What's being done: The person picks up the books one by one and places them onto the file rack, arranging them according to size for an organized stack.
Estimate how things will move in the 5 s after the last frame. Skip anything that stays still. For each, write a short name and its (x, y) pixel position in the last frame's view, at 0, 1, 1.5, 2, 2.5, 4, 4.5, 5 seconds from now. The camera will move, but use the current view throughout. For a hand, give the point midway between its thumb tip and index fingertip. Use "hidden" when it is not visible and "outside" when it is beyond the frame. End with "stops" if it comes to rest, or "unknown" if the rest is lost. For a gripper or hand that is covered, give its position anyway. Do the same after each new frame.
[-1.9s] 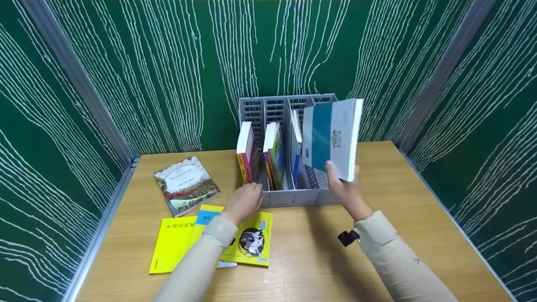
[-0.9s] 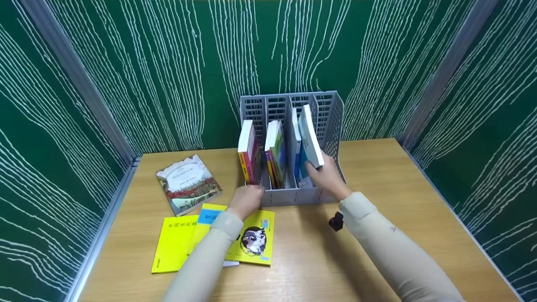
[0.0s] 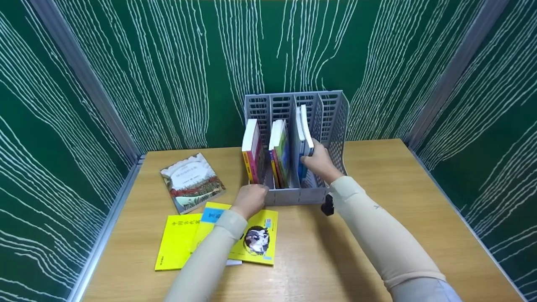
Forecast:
white book with flower-field cover: (193, 183) (193, 183) (193, 183) (193, 183) (193, 180) (191, 178) (191, 173) (192, 161)
left hand: (274, 193) (273, 192) (269, 188) (223, 186) (198, 195) (188, 188) (192, 178) (197, 175)
right hand: (316, 146) (312, 148) (318, 151) (327, 164) (325, 186) (328, 197) stops

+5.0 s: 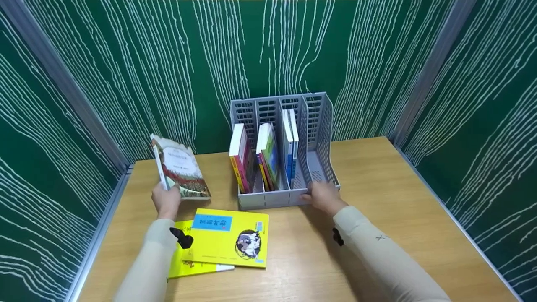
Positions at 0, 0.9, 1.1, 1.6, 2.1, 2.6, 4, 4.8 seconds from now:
white book with flower-field cover: (180, 169) (190, 141) (200, 136) (237, 128) (263, 134) (282, 145) (335, 122) (327, 138)
left hand: (186, 182) (199, 170) (205, 164) (225, 160) (248, 161) (264, 168) (265, 170) (269, 190)
right hand: (316, 195) (317, 155) (315, 150) (308, 145) (299, 149) (299, 153) (349, 139) (338, 152)

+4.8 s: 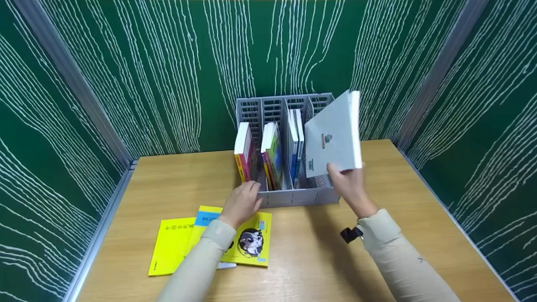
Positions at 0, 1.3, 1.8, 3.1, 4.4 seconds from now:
white book with flower-field cover: (333, 138) (302, 137) (298, 140) (298, 145) (310, 144)
left hand: (273, 189) (267, 193) (267, 194) (257, 188) (218, 219)
right hand: (343, 154) (316, 145) (312, 154) (314, 159) (318, 188)

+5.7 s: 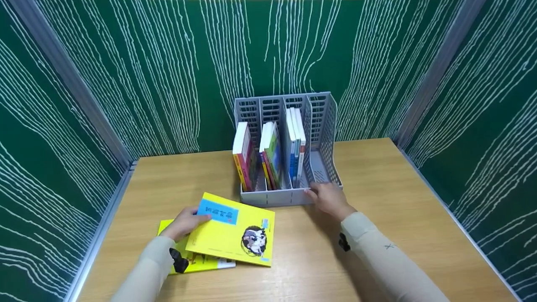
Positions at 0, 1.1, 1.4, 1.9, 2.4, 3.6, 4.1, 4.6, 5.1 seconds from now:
yellow book with blue title label: (232, 229) (249, 218) (263, 205) (276, 184) (283, 169) (296, 166) (301, 148) (320, 122) (328, 130)
left hand: (221, 212) (238, 198) (249, 189) (260, 173) (262, 162) (277, 155) (265, 151) (275, 165) (280, 182)
right hand: (317, 190) (320, 170) (316, 169) (303, 177) (293, 189) (310, 173) (320, 155) (338, 137) (338, 139)

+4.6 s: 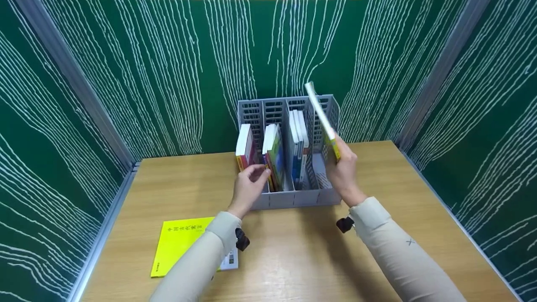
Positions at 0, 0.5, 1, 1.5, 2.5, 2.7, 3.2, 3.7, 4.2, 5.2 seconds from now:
yellow book with blue title label: (323, 124) (332, 132) (328, 139) (324, 142) (319, 147) stops
left hand: (278, 167) (282, 184) (276, 190) (274, 194) (275, 195) (276, 194) (262, 189) (235, 205) (216, 225) (207, 231)
right hand: (341, 139) (340, 141) (335, 146) (331, 151) (327, 158) (326, 160) (333, 165) (334, 182) (331, 191) (328, 191)

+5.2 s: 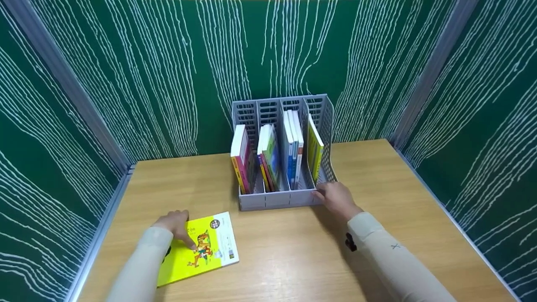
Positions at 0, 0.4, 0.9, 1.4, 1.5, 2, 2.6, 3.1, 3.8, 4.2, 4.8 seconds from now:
yellow book with cartoon and white band: (194, 248) (193, 249) (193, 247) (205, 243) (209, 240) (226, 219) (246, 187) (257, 185) (266, 191) (276, 172) (303, 142)
left hand: (203, 233) (201, 231) (203, 226) (212, 222) (215, 220) (229, 203) (240, 176) (252, 175) (263, 174) (252, 164) (262, 172)
right hand: (324, 190) (324, 191) (324, 190) (324, 191) (325, 191) (328, 174) (311, 170) (292, 184) (293, 186) (304, 169) (329, 145)

